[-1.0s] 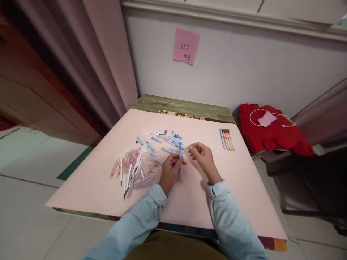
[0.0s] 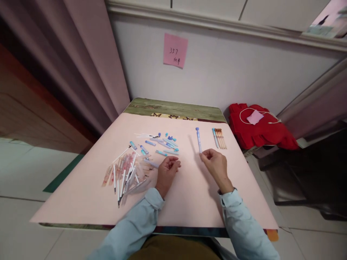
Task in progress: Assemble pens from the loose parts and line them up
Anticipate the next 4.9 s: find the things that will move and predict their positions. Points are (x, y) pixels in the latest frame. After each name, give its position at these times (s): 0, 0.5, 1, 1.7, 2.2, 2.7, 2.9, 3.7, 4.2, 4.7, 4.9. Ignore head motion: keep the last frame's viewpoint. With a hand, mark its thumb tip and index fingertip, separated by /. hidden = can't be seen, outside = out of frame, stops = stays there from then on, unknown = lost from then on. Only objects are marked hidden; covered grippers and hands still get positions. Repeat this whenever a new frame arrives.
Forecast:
purple pen with cap: (199, 141) (200, 139) (207, 136) stops
pale purple pen barrel: hidden hidden hidden hidden hidden hidden hidden (164, 142) (174, 153) (171, 166) (170, 165)
left hand: (180, 161)/(178, 160) (184, 165)/(183, 169) (183, 164)/(183, 169) (184, 165)/(183, 169) (185, 167)/(185, 171) (179, 162)/(179, 163) (157, 142)/(158, 141) (166, 143)/(168, 144) (178, 157)/(177, 154) (177, 169)/(174, 169) (176, 168)/(173, 169)
right hand: (201, 155)/(202, 158) (203, 151)/(204, 153) (210, 144)/(211, 143) (202, 138)/(204, 141) (185, 147)/(184, 151) (185, 147)/(184, 152) (184, 147)/(184, 151) (185, 146)/(184, 150) (186, 147)/(182, 151) (178, 149)/(177, 153) (168, 140)/(168, 141)

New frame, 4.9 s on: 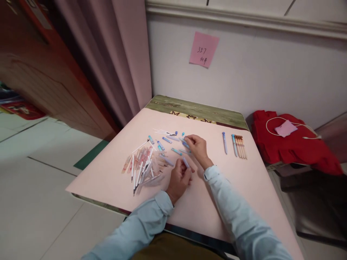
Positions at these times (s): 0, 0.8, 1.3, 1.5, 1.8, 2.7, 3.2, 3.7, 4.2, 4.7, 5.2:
pale purple pen barrel: (186, 164) (185, 163) (186, 162) (186, 162) (188, 158) (194, 161) (195, 160) (196, 161) (192, 159) stops
white ink refill: hidden hidden (162, 132) (169, 130) (197, 136) (209, 146) (202, 151) (202, 154) (194, 153) hidden hidden
left hand: (192, 169)/(188, 168) (191, 168)/(188, 167) (191, 168)/(188, 166) (191, 168)/(188, 166) (190, 166)/(189, 165) (194, 168)/(193, 166) (194, 168)/(194, 166) (193, 169)/(193, 167) (192, 168)/(192, 165) (192, 167)/(190, 164) (191, 167)/(188, 160)
right hand: (186, 139)/(185, 140) (170, 135)/(170, 134) (171, 135)/(170, 135) (175, 131)/(173, 131) (195, 136)/(195, 134) (210, 145)/(208, 146) (205, 148)/(204, 151) (204, 150)/(203, 154) (199, 152)/(195, 151) (190, 161)/(190, 161) (191, 156)/(193, 158)

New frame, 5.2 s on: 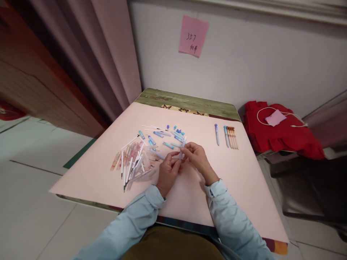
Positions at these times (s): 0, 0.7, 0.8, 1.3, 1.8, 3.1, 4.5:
pale purple pen barrel: (182, 150) (184, 147) (183, 147) (177, 158) (176, 158) (172, 154) (201, 143)
left hand: (182, 160)/(179, 154) (181, 160)/(179, 154) (179, 158)/(178, 154) (178, 156)/(177, 157) (176, 155)/(169, 146) (174, 156)/(167, 147) (160, 173)/(163, 172)
right hand: (180, 149)/(184, 151) (183, 149)/(184, 149) (183, 152)/(184, 151) (180, 160)/(181, 161) (189, 146)/(190, 149) (177, 162)/(179, 160) (215, 141)/(208, 141)

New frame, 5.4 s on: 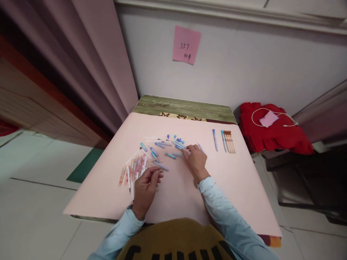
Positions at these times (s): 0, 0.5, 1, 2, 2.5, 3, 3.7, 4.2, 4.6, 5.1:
blue-purple pen top section: (181, 148) (181, 149) (171, 166) (120, 165) (129, 166) (123, 171) (136, 166) (161, 162) (147, 171) (143, 173)
left hand: (157, 172)/(159, 169) (167, 168)/(168, 166) (173, 167)/(172, 165) (122, 163)/(123, 164) (131, 164)/(131, 166) (126, 169)/(126, 169) (138, 164)/(139, 164) (161, 162)/(162, 161) (148, 170)/(148, 172) (144, 172)/(143, 173)
right hand: (184, 150)/(187, 150) (183, 151)/(185, 152) (177, 170)/(178, 171) (178, 149)/(176, 150) (182, 149)/(180, 150) (150, 146)/(151, 146) (170, 144)/(169, 146) (176, 161)/(176, 162) (167, 153)/(167, 157) unknown

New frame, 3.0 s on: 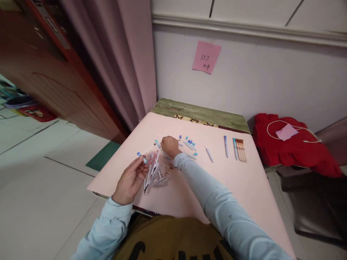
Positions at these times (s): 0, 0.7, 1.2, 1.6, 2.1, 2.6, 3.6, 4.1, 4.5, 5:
blue-purple pen top section: (142, 158) (152, 155) (174, 155) (162, 162) (158, 163) (169, 153) (186, 158) (183, 155) (186, 160) (184, 158)
left hand: (144, 157)/(145, 157) (154, 155)/(155, 155) (174, 156)/(175, 156) (162, 162)/(162, 163) (158, 163)/(158, 163) (168, 154)/(169, 153) (186, 157)/(187, 158) (185, 156)/(185, 156) (186, 160)/(186, 160) (182, 158)/(183, 158)
right hand: (164, 143)/(164, 143) (183, 142)/(182, 143) (188, 157)/(188, 158) (180, 150)/(179, 153) unknown

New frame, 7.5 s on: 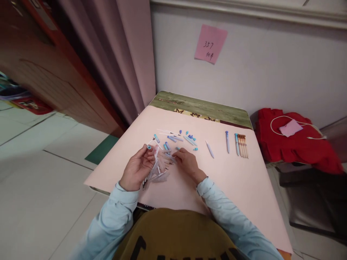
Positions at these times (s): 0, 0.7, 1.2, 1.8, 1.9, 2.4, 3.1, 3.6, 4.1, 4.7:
blue-purple pen top section: (149, 147) (149, 148) (148, 149) (148, 150) (148, 150) (145, 150) (145, 151) (145, 152) (146, 151) (184, 153)
left hand: (147, 147)/(147, 147) (148, 147)/(148, 148) (147, 148)/(147, 149) (146, 148)/(146, 149) (146, 148)/(146, 149) (143, 149)/(143, 150) (143, 151)/(143, 151) (143, 151)/(143, 152) (145, 150)/(146, 151) (181, 153)/(182, 154)
right hand: (177, 157)/(172, 157) (177, 156)/(176, 157) (173, 157)/(170, 156) (178, 157)/(176, 156) (181, 155)/(180, 154) (168, 153)/(168, 151) (171, 151)/(168, 151) (160, 151)/(160, 152) (173, 145)/(171, 145) (190, 157)/(189, 156)

